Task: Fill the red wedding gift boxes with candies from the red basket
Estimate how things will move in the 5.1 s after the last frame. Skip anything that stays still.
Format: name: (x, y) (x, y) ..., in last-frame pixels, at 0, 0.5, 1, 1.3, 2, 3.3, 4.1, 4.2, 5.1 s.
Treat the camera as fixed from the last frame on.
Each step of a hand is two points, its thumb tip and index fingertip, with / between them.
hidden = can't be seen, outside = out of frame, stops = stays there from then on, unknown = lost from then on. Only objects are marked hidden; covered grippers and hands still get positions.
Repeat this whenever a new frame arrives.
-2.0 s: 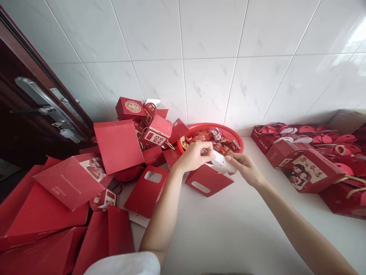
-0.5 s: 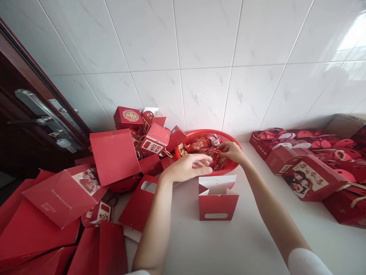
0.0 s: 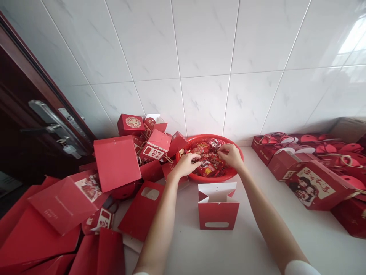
handful of wrapped candies: hidden hidden hidden hidden hidden (211, 154) (212, 153) (209, 151) (221, 149)
left hand: (200, 163)/(202, 158) (208, 170)/(206, 163) (207, 160)/(204, 156) (204, 153)/(201, 152) (196, 152)/(195, 144) (199, 153)/(201, 152) (207, 150)/(208, 156) (205, 147)/(208, 151) (212, 144)/(209, 137)
right hand: (217, 152)/(218, 155) (213, 155)/(219, 157) (224, 143)/(229, 147) (223, 143)/(229, 147) (222, 147)/(218, 144) (214, 154)/(214, 154) (214, 144)/(214, 142) (213, 146)/(211, 142) (218, 142)/(216, 143)

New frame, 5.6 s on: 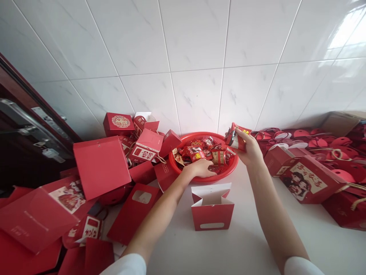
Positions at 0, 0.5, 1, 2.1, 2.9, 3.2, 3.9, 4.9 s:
handful of wrapped candies: (237, 137) (238, 138) (238, 138) (227, 143) (227, 144) (228, 143) (229, 143) (220, 148)
left hand: (215, 175)/(214, 172) (210, 177)/(212, 176) (199, 139)/(198, 143) (196, 147)/(193, 140) (209, 177)/(211, 173) (209, 174)/(214, 171) (205, 149)/(205, 144) (213, 153)/(209, 141)
right hand: (235, 129)/(233, 130) (235, 129)/(234, 131) (233, 130)/(233, 132) (222, 136)/(224, 136) (221, 136)/(222, 138) (222, 136)/(224, 137) (224, 136)/(225, 137) (217, 140)/(217, 142)

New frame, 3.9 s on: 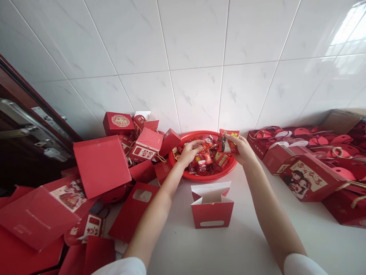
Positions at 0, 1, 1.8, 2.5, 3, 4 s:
red gift box with window: (212, 208) (212, 208) (213, 205) (213, 200) (213, 200) (212, 196)
handful of wrapped candies: (228, 141) (219, 146) (219, 177) (210, 178) (212, 185) hidden
left hand: (204, 147)/(205, 143) (213, 151)/(208, 139) (205, 194)/(209, 188) (206, 196)/(208, 182) (205, 198)/(210, 177) (206, 192)/(211, 181)
right hand: (223, 134)/(224, 135) (217, 139)/(216, 140) (213, 181)/(209, 180) (210, 179)/(202, 180) (210, 190)/(204, 193) (209, 183)/(203, 189)

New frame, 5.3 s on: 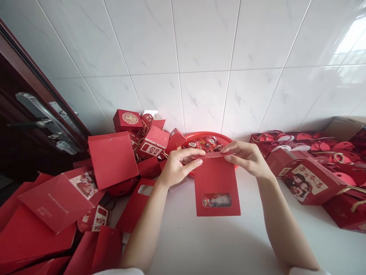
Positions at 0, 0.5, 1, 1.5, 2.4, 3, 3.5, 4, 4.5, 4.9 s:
red gift box with window: (217, 184) (216, 181) (217, 178) (222, 179) hidden hidden (343, 216) hidden hidden hidden
red gift box with window: (96, 252) (96, 252) (96, 252) (96, 252) (96, 252) (96, 252) (96, 252) (96, 252) outside (125, 199)
left hand: (202, 161)/(205, 154) (198, 160)/(203, 158) (203, 157)/(205, 157) (206, 161)/(208, 158) (221, 173)/(221, 170) (220, 175)/(220, 172) (219, 174)/(223, 173) outside outside/(298, 267) (268, 264)/(278, 263)
right hand: (226, 156)/(223, 154) (222, 152)/(218, 155) (224, 151)/(221, 155) (234, 153)/(233, 161) unknown

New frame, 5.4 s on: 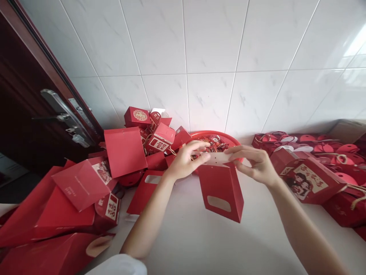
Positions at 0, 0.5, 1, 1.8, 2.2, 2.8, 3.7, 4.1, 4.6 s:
red gift box with window: (221, 187) (213, 185) (216, 192) stops
handful of wrapped candies: hidden hidden hidden hidden hidden (216, 139) (234, 135) stops
left hand: (210, 156)/(211, 146) (207, 165)/(209, 165) (210, 173)/(213, 174) (216, 159)/(213, 144) (211, 145)/(212, 144) (215, 140)/(215, 135) (209, 157)/(215, 147) (219, 154)/(214, 153) (215, 133)/(210, 141)
right hand: (234, 162)/(229, 164) (225, 169)/(224, 171) (230, 156)/(226, 158) (219, 140)/(220, 141) (220, 139)/(220, 141) (215, 140)/(216, 141) (231, 135)/(232, 137) stops

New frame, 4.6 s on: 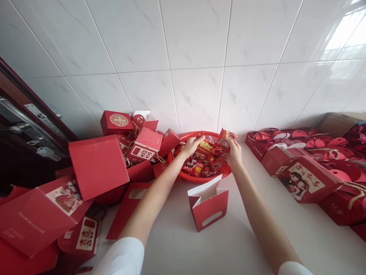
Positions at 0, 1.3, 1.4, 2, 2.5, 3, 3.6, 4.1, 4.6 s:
handful of wrapped candies: (226, 139) (230, 140) (231, 140) (220, 143) (228, 140) (226, 140) (224, 143) (226, 144) (221, 144)
left hand: (206, 135)/(201, 144) (207, 163)/(211, 151) (206, 157)/(209, 145) (210, 141)/(210, 143) (212, 156)/(212, 151) (205, 137)/(207, 135) (213, 143)/(214, 141) (212, 138)/(213, 141) (211, 138)/(211, 139)
right hand: (225, 137)/(224, 138) (225, 137)/(229, 139) (226, 137)/(230, 139) (213, 143)/(216, 141) (221, 138)/(225, 139) (220, 138)/(224, 139) (215, 143)/(217, 141) (218, 138)/(218, 139) (217, 142)/(221, 142)

